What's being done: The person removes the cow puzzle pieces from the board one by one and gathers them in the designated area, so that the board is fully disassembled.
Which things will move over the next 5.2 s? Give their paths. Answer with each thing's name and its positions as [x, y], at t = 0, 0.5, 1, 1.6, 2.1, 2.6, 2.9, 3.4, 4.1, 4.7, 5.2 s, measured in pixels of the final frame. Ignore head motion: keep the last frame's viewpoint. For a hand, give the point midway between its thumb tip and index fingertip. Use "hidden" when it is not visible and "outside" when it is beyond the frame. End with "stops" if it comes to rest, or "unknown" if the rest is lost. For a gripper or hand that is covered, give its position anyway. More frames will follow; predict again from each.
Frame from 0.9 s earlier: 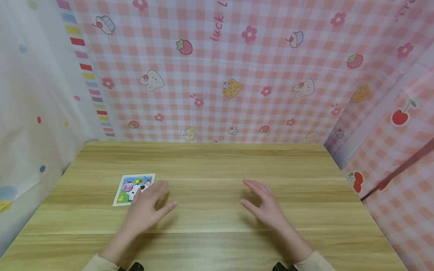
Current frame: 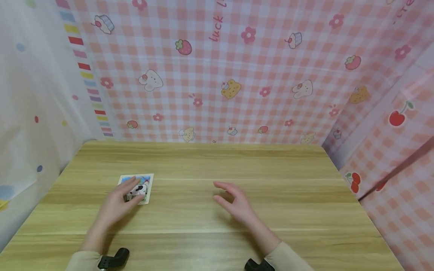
wooden cow puzzle board: [134, 189] [136, 189] [153, 193] [180, 199] [199, 202] [215, 204] [219, 206] stops
blue puzzle piece with cow's head: [126, 180] [129, 180] [145, 183] [172, 188] [191, 190] [205, 192] [209, 194] stops
puzzle piece with yellow sunflower: [140, 179] [140, 180] [156, 184] [182, 190] [201, 191] [215, 194] [219, 195] stops
blue puzzle piece with red-roofed house: [146, 181] [148, 180] [164, 184] [191, 190] [210, 193] [225, 195] [229, 198] hidden hidden hidden hidden
left hand: [145, 185] [145, 193] [160, 197] [185, 203] [203, 206] [219, 209] [223, 210] [209, 209] stops
right hand: [213, 188] [200, 183] [204, 173] [212, 174] [217, 179] [219, 181] [216, 180] [211, 185] [209, 190] [207, 191] [207, 193]

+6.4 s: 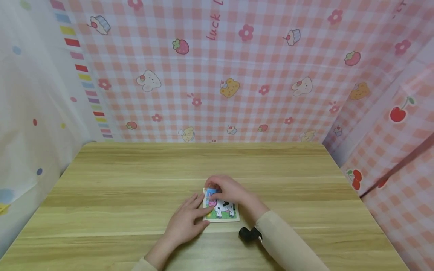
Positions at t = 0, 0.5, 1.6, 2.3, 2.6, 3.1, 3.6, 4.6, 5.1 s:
blue puzzle piece with cow's head: [211, 193] [215, 188] [262, 182] [266, 179] stops
left hand: [210, 211] [210, 211] [208, 199] stops
right hand: [207, 190] [211, 184] [256, 177] [260, 174] [259, 174] [261, 171] [247, 173] [216, 192] [215, 195]

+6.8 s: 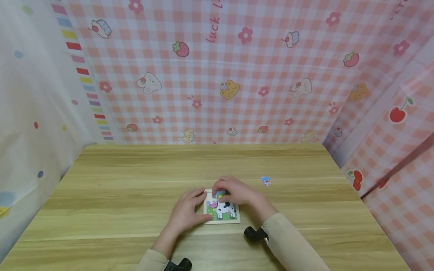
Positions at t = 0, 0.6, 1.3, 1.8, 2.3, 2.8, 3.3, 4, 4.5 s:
puzzle piece with yellow sunflower: [220, 195] [220, 195] [231, 194] [255, 193] [270, 187] [278, 183] [277, 180] stops
right hand: [215, 195] [215, 192] [228, 190] [249, 189] [265, 184] [273, 179] [272, 176] stops

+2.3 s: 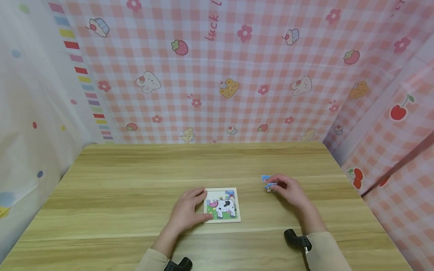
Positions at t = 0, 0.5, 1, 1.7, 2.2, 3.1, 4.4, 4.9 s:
puzzle piece with yellow sunflower: [271, 186] [279, 181] [278, 178] [277, 178] [276, 178] hidden [277, 179] [277, 179]
right hand: [265, 183] [273, 177] [273, 174] [272, 174] [273, 172] [262, 174] [223, 194] [224, 194]

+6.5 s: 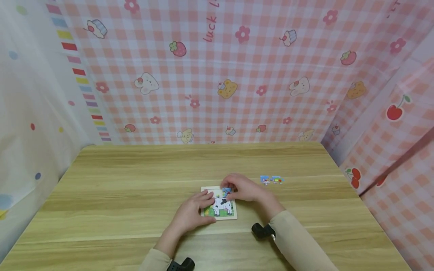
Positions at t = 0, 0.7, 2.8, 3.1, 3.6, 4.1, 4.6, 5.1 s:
blue puzzle piece with red-roofed house: [227, 191] [227, 190] [291, 182] stops
right hand: [222, 190] [222, 188] [285, 176] stops

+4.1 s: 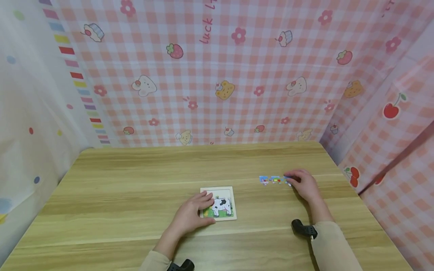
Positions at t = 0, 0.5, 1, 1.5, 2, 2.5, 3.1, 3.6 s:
right hand: [282, 174] [285, 172] [285, 174] [271, 176] [249, 184] [224, 192] [209, 197] [206, 198]

